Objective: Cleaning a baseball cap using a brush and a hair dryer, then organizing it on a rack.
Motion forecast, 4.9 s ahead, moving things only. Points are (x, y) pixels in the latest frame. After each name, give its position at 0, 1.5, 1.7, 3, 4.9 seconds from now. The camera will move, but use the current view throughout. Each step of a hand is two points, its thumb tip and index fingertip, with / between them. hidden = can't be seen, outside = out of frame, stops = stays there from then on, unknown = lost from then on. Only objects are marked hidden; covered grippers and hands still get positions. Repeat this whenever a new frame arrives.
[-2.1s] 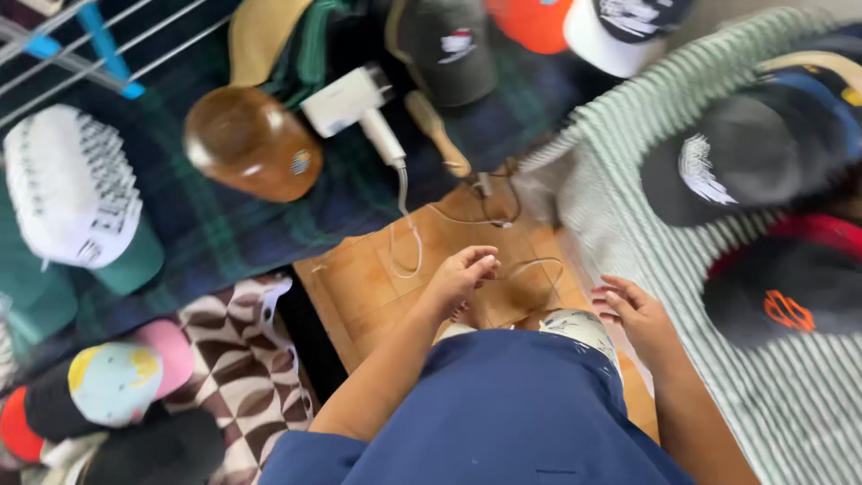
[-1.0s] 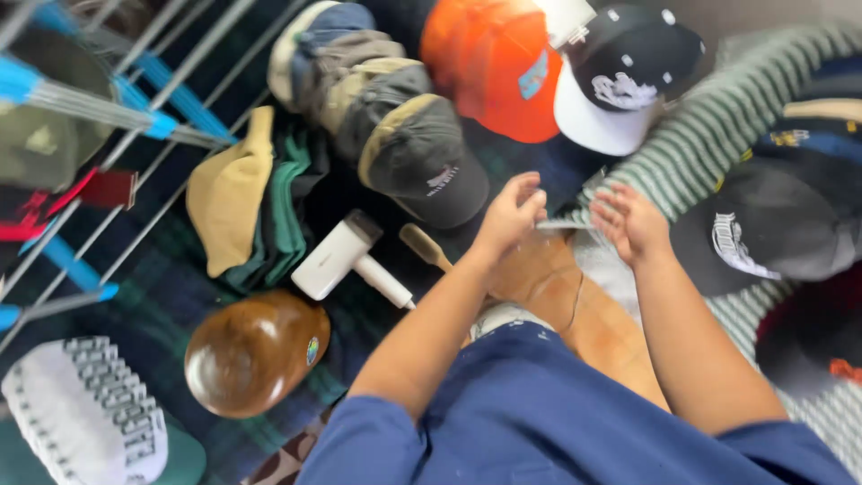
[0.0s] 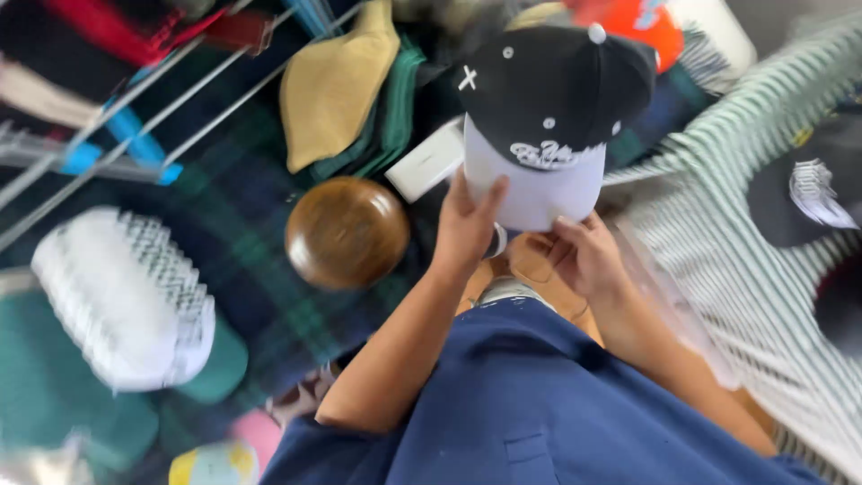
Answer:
black cap with white brim: (545, 121) (417, 211) (351, 219) (383, 235) (408, 250)
left hand: (501, 179)/(477, 153) (340, 279)/(340, 272) (292, 283)/(298, 293) (347, 309)/(303, 271) (395, 292)/(340, 293)
right hand: (556, 219)/(564, 198) (388, 138)/(384, 129) (378, 131)/(373, 118) (414, 203)/(406, 187) (423, 197)/(427, 197)

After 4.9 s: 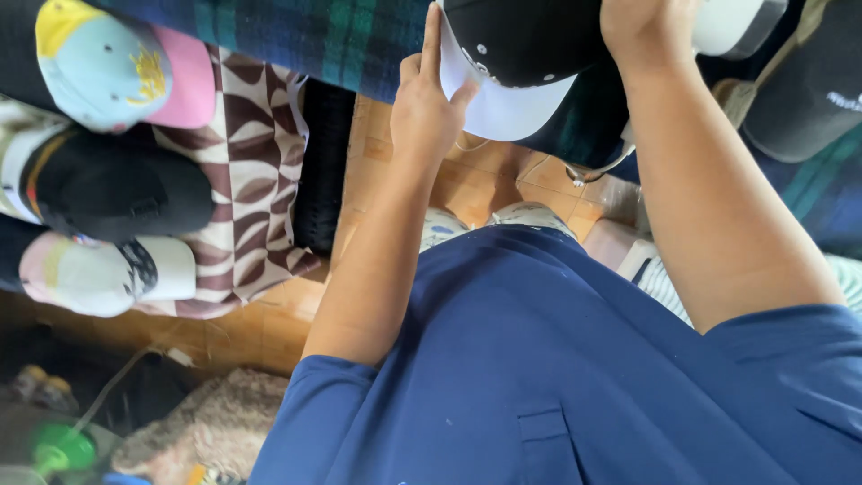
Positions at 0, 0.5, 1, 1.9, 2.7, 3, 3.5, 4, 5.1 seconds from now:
black cap with white brim: (519, 57) (510, 76) (507, 33) outside outside outside outside outside (532, 1)
left hand: (473, 84)/(428, 10) (505, 84)/(458, 21) (495, 89)/outside outside outside outside outside (450, 38)/(451, 57) (459, 26)/(456, 40)

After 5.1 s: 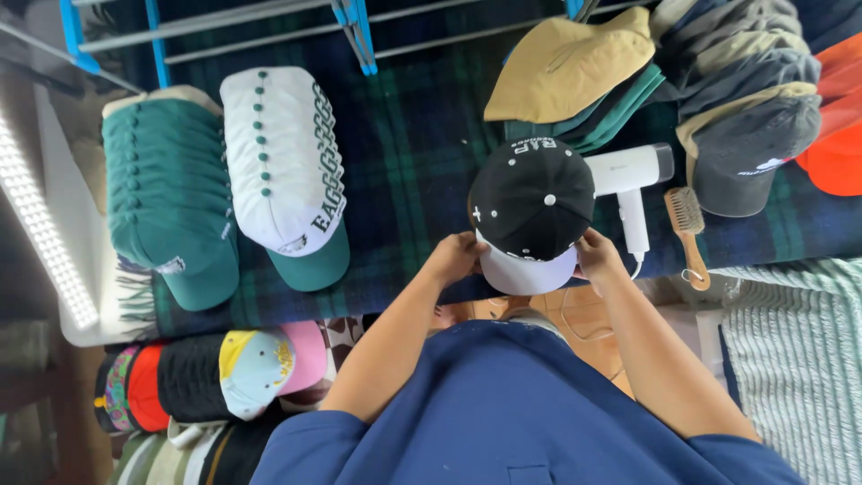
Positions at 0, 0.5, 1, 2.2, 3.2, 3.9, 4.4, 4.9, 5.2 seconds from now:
wooden brush: (688, 234) (688, 234) (688, 234) (674, 233) (622, 183) (567, 122) (573, 140) (564, 146) (596, 154)
left hand: (489, 241)/(488, 249) (494, 270)/(487, 269) (479, 233)/(462, 212) (519, 139)/(511, 139) (546, 205)/(549, 173) (544, 206)/(547, 173) (548, 204)/(542, 170) (530, 185)/(536, 170) (538, 181)/(542, 163)
right hand: (575, 230)/(566, 233) (568, 236)/(562, 231) (613, 217)/(606, 210) (685, 248)/(704, 226) (639, 203)/(646, 174) (590, 148)/(583, 117) (605, 167)/(594, 137) (607, 168)/(594, 140) (636, 161)/(613, 144)

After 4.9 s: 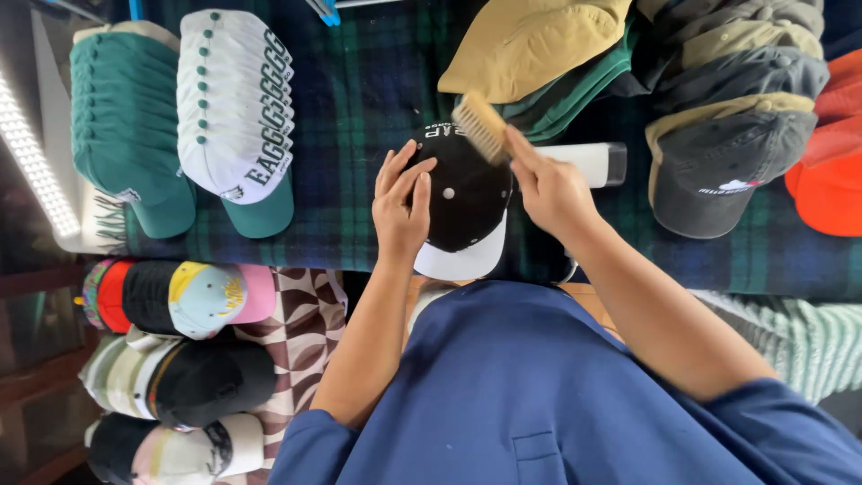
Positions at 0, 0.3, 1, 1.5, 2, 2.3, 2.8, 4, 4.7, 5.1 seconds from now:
wooden brush: (490, 137) (538, 150) (533, 171) (519, 181) (456, 220) (463, 298) (518, 164) (471, 276) (494, 204) (504, 239)
left hand: (424, 176)/(434, 162) (429, 174)/(436, 156) (438, 182)/(437, 157) (437, 195)/(434, 154) (441, 225)/(434, 138) (432, 243)/(431, 136) (432, 242)/(428, 134) (435, 242)/(429, 134) (435, 238)/(424, 137) (431, 237)/(421, 142)
right hand: (520, 170)/(508, 138) (565, 165)/(549, 142) (543, 203)/(537, 174) (521, 226)/(528, 193) (455, 262)/(466, 235) (453, 327)/(469, 310) (517, 200)/(536, 177) (461, 303)/(482, 284) (481, 239)/(504, 217) (501, 258)/(509, 238)

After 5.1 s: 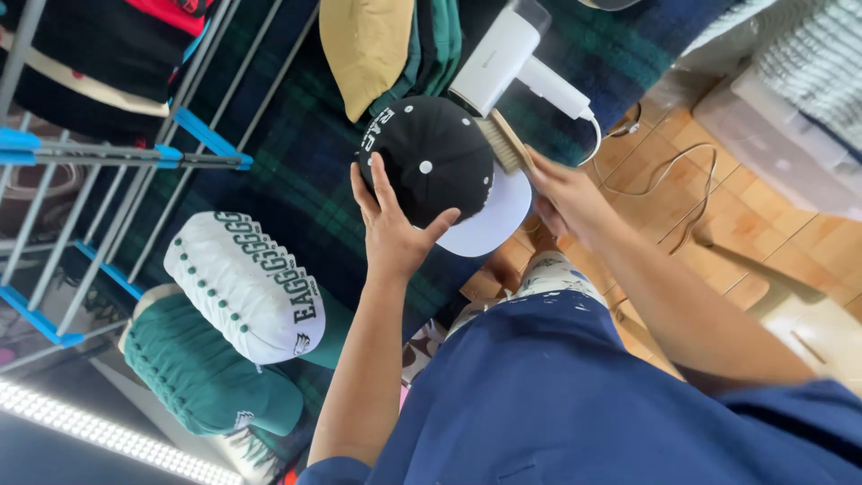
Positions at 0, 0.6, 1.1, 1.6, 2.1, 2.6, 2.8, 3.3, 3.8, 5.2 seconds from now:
wooden brush: (512, 148) (450, 80) (422, 78) (555, 227) (523, 216) (511, 231) (518, 255) (508, 229) (496, 201) (338, 244)
left hand: (459, 211)/(375, 155) (460, 212)/(376, 157) (458, 210)/(379, 160) (463, 211)/(373, 163) (458, 210)/(376, 162) (439, 215)/(375, 172) (419, 224)/(370, 180) (413, 224)/(372, 183) (410, 219)/(376, 182) (386, 260)/(380, 238)
right hand: (528, 166)/(519, 149) (477, 101)/(461, 80) (463, 88)/(436, 84) (576, 262)/(564, 232) (538, 256)/(531, 227) (527, 270)/(521, 236) (551, 281)/(526, 261) (480, 244)/(441, 238) (526, 237)/(511, 216) (382, 134)/(357, 135)

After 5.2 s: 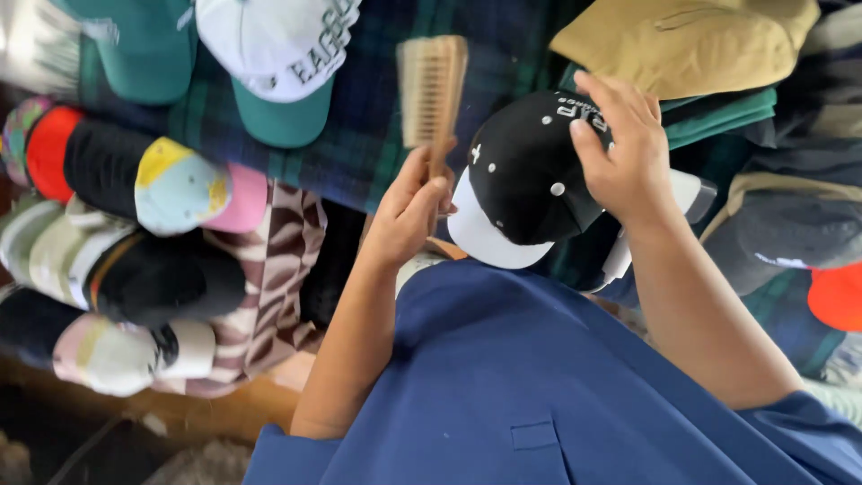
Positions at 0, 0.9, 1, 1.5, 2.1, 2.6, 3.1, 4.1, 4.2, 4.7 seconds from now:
wooden brush: (434, 115) (576, 132) (541, 118) (479, 97) (481, 89) (497, 94) (479, 54) (434, 231) (421, 222) (413, 214)
left hand: (442, 184)/(458, 161) (524, 178)/(519, 147) (508, 169)/(500, 144) (459, 142)/(453, 131) (451, 131)/(453, 118) (465, 113)/(473, 104) (433, 112)/(446, 98) (444, 257)/(431, 238) (442, 261)/(421, 237) (435, 247)/(413, 223)
right hand: (578, 125)/(568, 92) (606, 104)/(588, 91) (606, 104)/(588, 89) (593, 104)/(583, 92) (586, 103)/(580, 98) (599, 94)/(586, 89) (589, 93)/(581, 88) (546, 142)/(527, 123) (549, 141)/(529, 122) (554, 135)/(531, 118)

